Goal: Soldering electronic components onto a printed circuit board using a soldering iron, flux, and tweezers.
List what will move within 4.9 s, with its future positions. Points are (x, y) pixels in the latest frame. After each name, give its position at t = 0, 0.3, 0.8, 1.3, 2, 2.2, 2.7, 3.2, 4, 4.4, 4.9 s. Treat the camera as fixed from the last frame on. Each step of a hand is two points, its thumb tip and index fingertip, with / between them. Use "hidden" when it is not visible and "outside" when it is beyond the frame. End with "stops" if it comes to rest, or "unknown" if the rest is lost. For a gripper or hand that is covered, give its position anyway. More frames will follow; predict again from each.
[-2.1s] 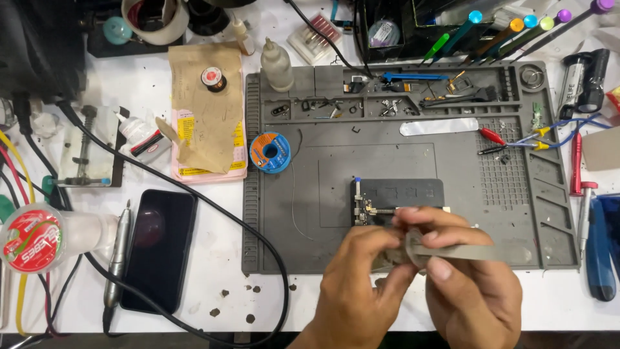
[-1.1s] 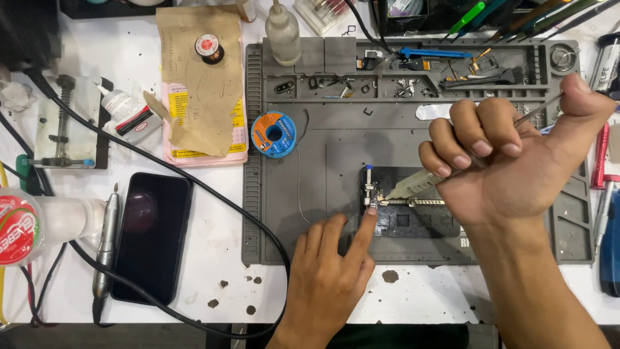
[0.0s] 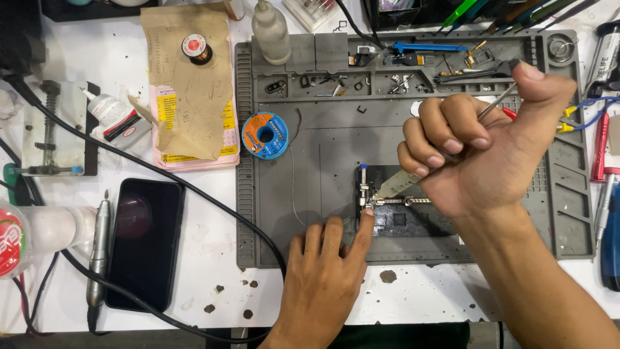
translucent flux syringe: (402, 181) (402, 180) (405, 180) (404, 175) (400, 184) (417, 184) (439, 233) (435, 228) (440, 266) (466, 247) (408, 231)
silver metal tweezers: (492, 106) (490, 104) (493, 104) (499, 106) (490, 115) (531, 117) (592, 249) (565, 247) (583, 310) (563, 296) (536, 278)
left hand: (350, 243)/(367, 211) (349, 244)/(367, 211) (345, 244)/(367, 210) (345, 247)/(366, 211) (346, 246)/(367, 210) (343, 246)/(367, 210) (356, 236)/(371, 212) (363, 236)/(373, 222) (385, 253)/(385, 242) (394, 276)/(369, 272) (342, 236)/(366, 208)
right hand: (526, 73)/(485, 149) (522, 70)/(487, 148) (527, 72)/(491, 146) (538, 74)/(492, 145) (527, 85)/(483, 156) (590, 88)/(517, 162) outside/(551, 268) outside/(521, 266) (618, 334)/(543, 321) (569, 306)/(578, 318) (589, 309)/(497, 285)

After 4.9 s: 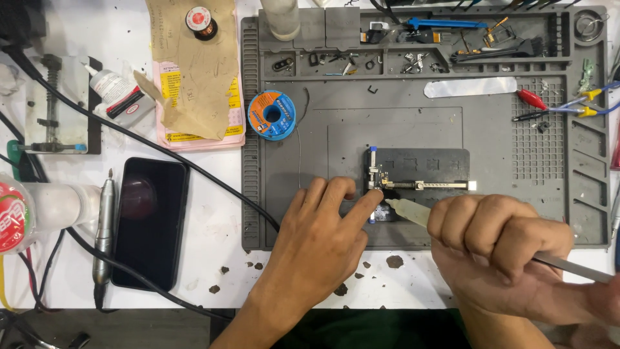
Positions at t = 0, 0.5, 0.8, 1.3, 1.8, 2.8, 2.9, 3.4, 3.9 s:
translucent flux syringe: (418, 213) (419, 211) (418, 212) (426, 210) (426, 209) (432, 208) (432, 209) (435, 210) (449, 212)
silver metal tweezers: (556, 263) (557, 257) (556, 253) (568, 245) (567, 243) (574, 241) (574, 241) (581, 246) (597, 248)
left hand: (348, 220)/(374, 192) (350, 219)/(373, 190) (351, 221)/(373, 191) (355, 213)/(359, 205) (342, 202)/(318, 217) (355, 211)/(376, 191) (356, 216)/(376, 191) (357, 217)/(377, 192) (358, 198)/(372, 187)
right hand: (619, 293)/(510, 270) outside/(512, 267) outside/(511, 265) outside/(519, 258) outside/(519, 259) outside/(525, 257) outside/(524, 257) outside/(529, 262) outside/(542, 261)

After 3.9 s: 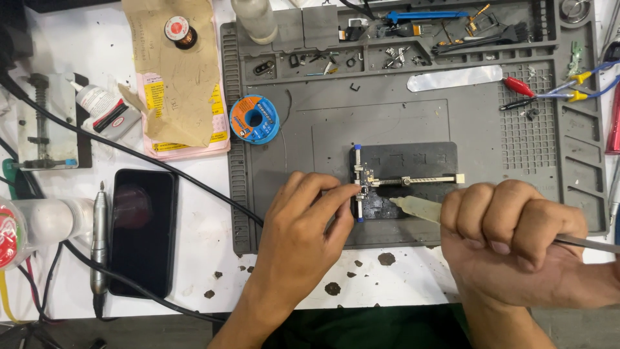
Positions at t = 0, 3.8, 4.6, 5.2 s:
translucent flux syringe: (427, 209) (542, 226) (559, 219) (559, 219)
silver metal tweezers: (573, 241) hidden (430, 171) (426, 176)
left hand: (344, 198)/(356, 186) (367, 190)/(365, 185) (376, 200)/(368, 189) (374, 201)/(368, 190)
right hand: outside/(525, 256) (608, 247)/(607, 258) (426, 165)/(412, 162) (419, 172)/(407, 168)

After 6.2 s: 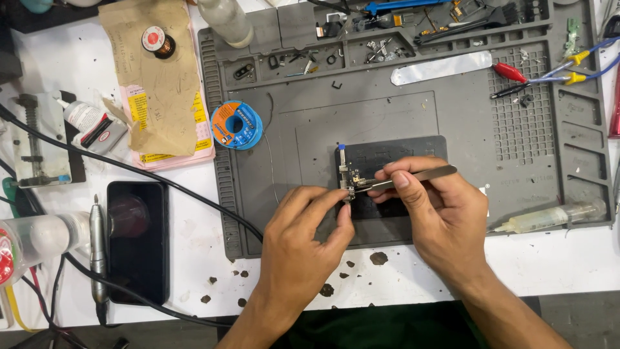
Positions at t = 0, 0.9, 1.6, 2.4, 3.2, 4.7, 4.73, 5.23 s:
silver metal tweezers: (406, 178) (405, 178) (405, 178) (405, 178) (405, 178) (479, 162) (487, 154) (504, 145)
left hand: (343, 205)/(344, 191) (342, 207)/(345, 191) (341, 204)/(340, 190) (341, 205)/(341, 192) (342, 206)/(342, 190) (345, 205)/(346, 191) (342, 204)/(346, 189) (298, 211)/(291, 219)
right hand: (398, 177)/(388, 171) (397, 175)/(386, 171) (396, 174)/(387, 170) (396, 174)/(386, 170) (395, 175)/(386, 171) (459, 163)/(470, 125) (463, 165)/(477, 125) (491, 162)/(511, 132)

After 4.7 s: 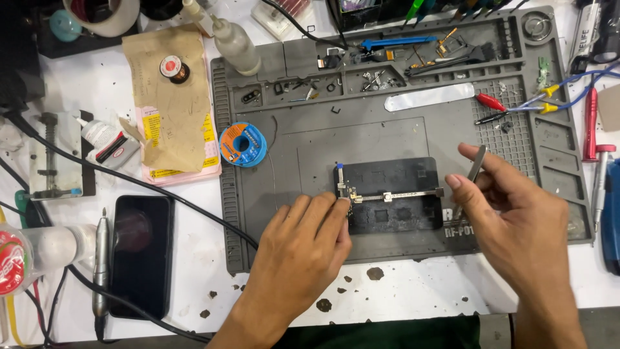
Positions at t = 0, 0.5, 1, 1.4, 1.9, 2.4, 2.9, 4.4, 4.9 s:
silver metal tweezers: (473, 174) (488, 168) (488, 177) stops
left hand: (340, 219)/(344, 205) (300, 224)/(293, 232) (292, 266)/(279, 231) (439, 344)/(433, 303) (422, 329)/(417, 284) (458, 320)/(463, 274) (497, 252)/(455, 173) (325, 246)/(324, 247) (280, 243)/(278, 231)
right hand: (452, 184)/(463, 148) (478, 182)/(495, 156) (606, 187)/outside outside outside outside outside unknown

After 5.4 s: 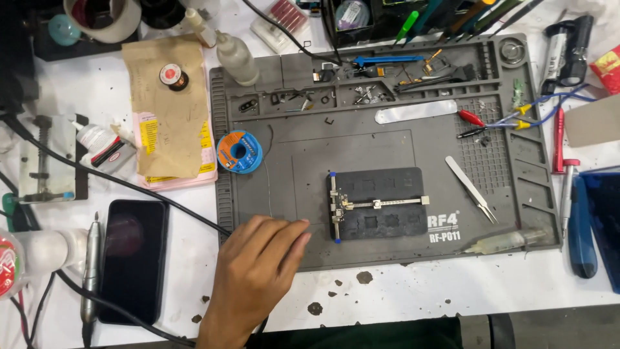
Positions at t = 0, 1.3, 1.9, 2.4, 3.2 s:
black soldering iron: hidden (459, 208) (440, 197) (441, 213) (443, 216)
strand of solder wire: (268, 191) (270, 176) (269, 178) (271, 174) (271, 171)
left hand: (304, 231)/(304, 227) (312, 226)/(306, 221) (317, 224)/(310, 217) stops
right hand: outside/(617, 252) (421, 208)/(427, 191) (392, 201)/(401, 198) (391, 212)/(402, 211) (389, 212)/(396, 219)

